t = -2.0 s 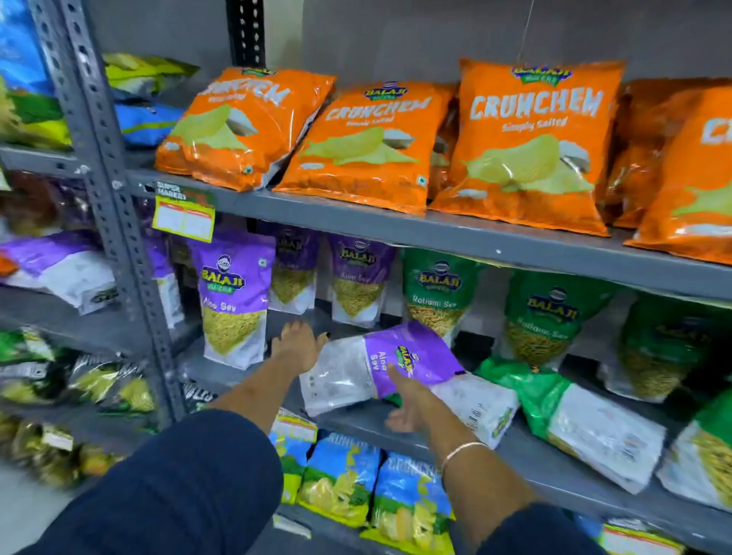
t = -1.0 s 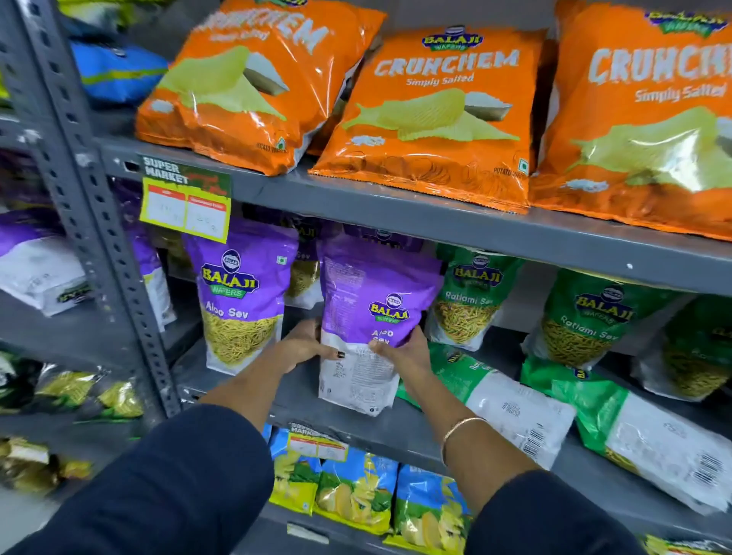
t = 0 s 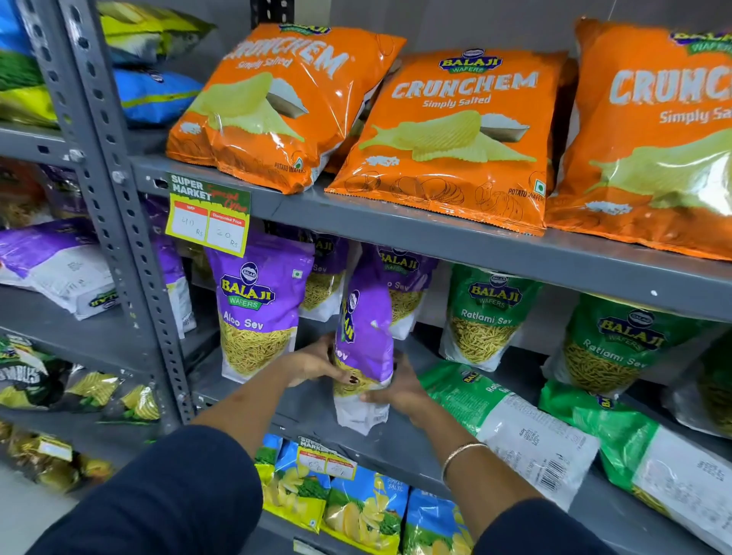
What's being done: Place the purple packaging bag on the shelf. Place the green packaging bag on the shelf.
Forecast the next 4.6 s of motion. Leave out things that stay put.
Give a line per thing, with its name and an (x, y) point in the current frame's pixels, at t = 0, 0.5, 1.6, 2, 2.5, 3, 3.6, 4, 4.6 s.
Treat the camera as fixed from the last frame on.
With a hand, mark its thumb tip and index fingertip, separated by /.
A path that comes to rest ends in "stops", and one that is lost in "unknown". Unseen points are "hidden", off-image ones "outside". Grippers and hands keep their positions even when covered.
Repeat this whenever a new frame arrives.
green Balaji Ratlami Sev bag: (506, 428) (506, 428) (489, 436) (492, 417) (488, 359) (480, 362) (485, 375) stops
left hand: (351, 383)/(345, 339) (349, 364)/(337, 327) (495, 420)/(487, 425) (503, 416)/(482, 382) (473, 381)/(465, 350) (457, 377)/(464, 371) (463, 371)/(458, 342) (470, 384)/(450, 342) (532, 461)/(510, 482)
right hand: (361, 399)/(387, 360) (392, 380)/(395, 358) (498, 415)/(523, 394) (512, 406)/(527, 407) (506, 388)/(527, 374) (479, 425)/(505, 376) (495, 414)/(503, 375) (507, 402)/(518, 374) (622, 420)/(633, 402)

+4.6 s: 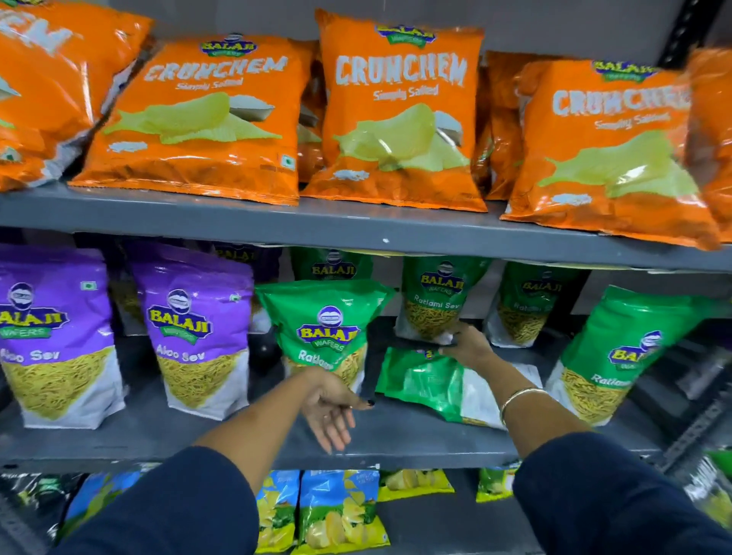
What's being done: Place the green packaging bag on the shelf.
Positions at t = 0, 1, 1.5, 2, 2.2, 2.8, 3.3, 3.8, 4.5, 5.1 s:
green Balaji Ratlami Sev bag: (457, 388) (493, 369) (471, 338) (480, 347) (492, 345) (487, 339) (481, 339) (478, 354) (471, 351) (461, 353)
left hand: (368, 408)/(349, 432) (456, 377)/(415, 375) (418, 369)/(404, 334) (462, 374)/(428, 339) (468, 387)/(448, 344) (474, 371)/(439, 330) (469, 389)/(437, 353) (463, 405)/(424, 367) (453, 402)/(420, 364) (456, 405)/(420, 364)
right hand: (439, 352)/(449, 336) (468, 367)/(457, 355) (468, 357)/(478, 359) (473, 403)/(467, 355) (489, 390)/(491, 352) (493, 374)/(492, 345) (490, 387)/(488, 354) (498, 340)/(504, 311) (520, 282)/(533, 286) (486, 370)/(501, 336)

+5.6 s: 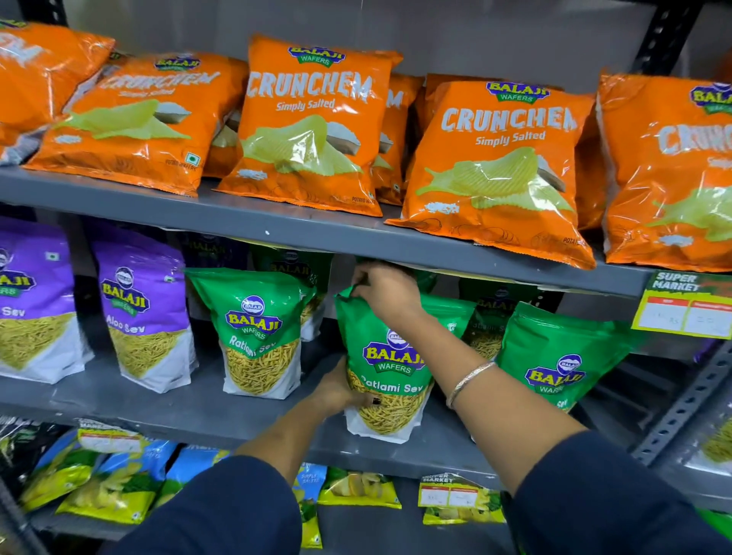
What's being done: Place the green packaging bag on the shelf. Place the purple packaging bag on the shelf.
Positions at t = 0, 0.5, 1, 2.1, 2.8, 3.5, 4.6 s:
purple Balaji Aloo Sev bag: (145, 309) (145, 309) (145, 309) (145, 309) (153, 310) (126, 318) (124, 319)
green Balaji Ratlami Sev bag: (256, 332) (257, 332) (248, 345) (262, 346) (266, 342) stops
left hand: (383, 401)/(358, 358) (247, 390)/(231, 388) (237, 392)/(235, 352) (252, 400)/(241, 362) (129, 374)/(128, 337) (122, 386)/(116, 346) (103, 416)/(88, 400)
right hand: (354, 289)/(356, 282) (280, 393)/(297, 362) (255, 382)/(280, 353) (266, 408)/(298, 391) (146, 364)/(174, 339) (118, 250)/(134, 245) (187, 441)/(190, 439)

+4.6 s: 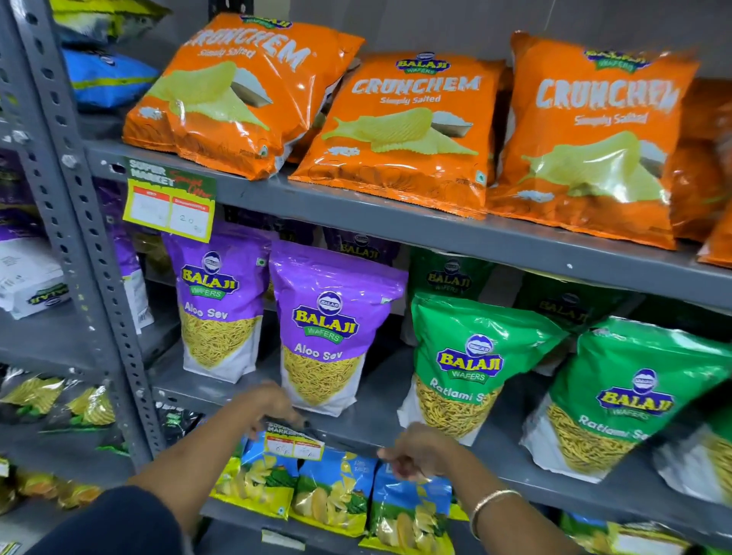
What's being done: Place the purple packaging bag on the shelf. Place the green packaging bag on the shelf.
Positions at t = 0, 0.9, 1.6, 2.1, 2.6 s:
green Balaji Ratlami Sev bag: (470, 366) (448, 365) stops
green Balaji Ratlami Sev bag: (622, 398) (622, 398) (622, 398) (596, 390) (617, 396)
left hand: (301, 423)/(273, 402) (428, 413)/(402, 359) (532, 460)/(498, 427) (570, 445)/(522, 388) (582, 449)/(536, 395)
right hand: (382, 457)/(394, 458) (484, 342)/(485, 329) (627, 498)/(655, 523) (615, 420)/(627, 386) (669, 340)/(674, 330)

